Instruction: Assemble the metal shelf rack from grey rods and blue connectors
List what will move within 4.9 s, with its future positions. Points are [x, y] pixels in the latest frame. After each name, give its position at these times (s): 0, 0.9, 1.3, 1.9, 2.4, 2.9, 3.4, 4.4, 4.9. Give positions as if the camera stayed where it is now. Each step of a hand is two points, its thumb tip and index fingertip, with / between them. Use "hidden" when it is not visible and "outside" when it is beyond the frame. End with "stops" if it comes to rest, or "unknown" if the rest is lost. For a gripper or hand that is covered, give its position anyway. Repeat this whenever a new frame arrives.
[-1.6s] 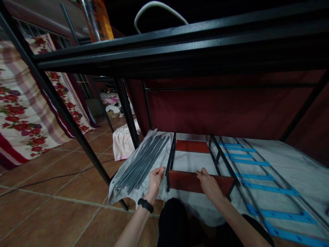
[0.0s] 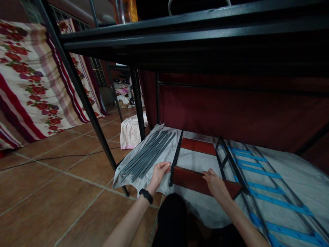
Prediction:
right hand: [205, 177]/[202, 175] [205, 176]/[202, 175] [206, 176]/[202, 175] [206, 176]/[202, 174] [206, 176]/[202, 175] [205, 176]/[202, 175] [205, 176]/[202, 176] [207, 177]/[202, 177] [225, 192]/[222, 194]

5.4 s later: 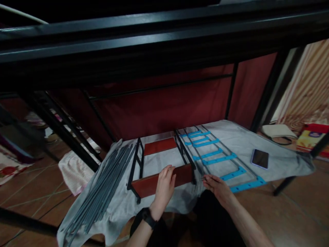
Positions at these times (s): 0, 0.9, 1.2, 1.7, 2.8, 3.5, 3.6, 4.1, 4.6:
left hand: [174, 177]/[177, 168] [187, 167]/[187, 164] [189, 167]/[190, 164] stops
right hand: [206, 178]/[205, 177] [197, 159]/[195, 161] [196, 159]/[194, 164] [197, 160]/[195, 164] [197, 162]/[195, 165] [196, 160]/[195, 165] [196, 160]/[195, 164] [195, 162]/[195, 168] [196, 161]/[194, 164]

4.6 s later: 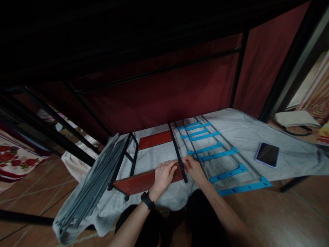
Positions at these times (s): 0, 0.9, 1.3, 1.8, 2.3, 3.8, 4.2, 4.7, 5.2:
black metal rack with red-brown shelves: [152, 162] [151, 163] [152, 162] [151, 163] [151, 164] [148, 163] [149, 162] [147, 162] [145, 163]
left hand: [176, 167]/[179, 164] [176, 168]/[179, 163] [176, 168]/[178, 163] [176, 168]/[178, 163] [175, 168]/[178, 163] [169, 171]/[171, 165] [121, 179]/[118, 171] [111, 185]/[112, 182] [110, 185]/[112, 182]

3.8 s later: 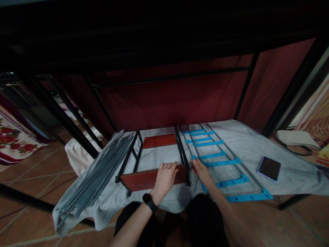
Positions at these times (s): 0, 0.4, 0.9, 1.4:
left hand: [176, 170]/[178, 165] [131, 171]/[128, 164] [119, 177]/[119, 174] [118, 177]/[119, 174]

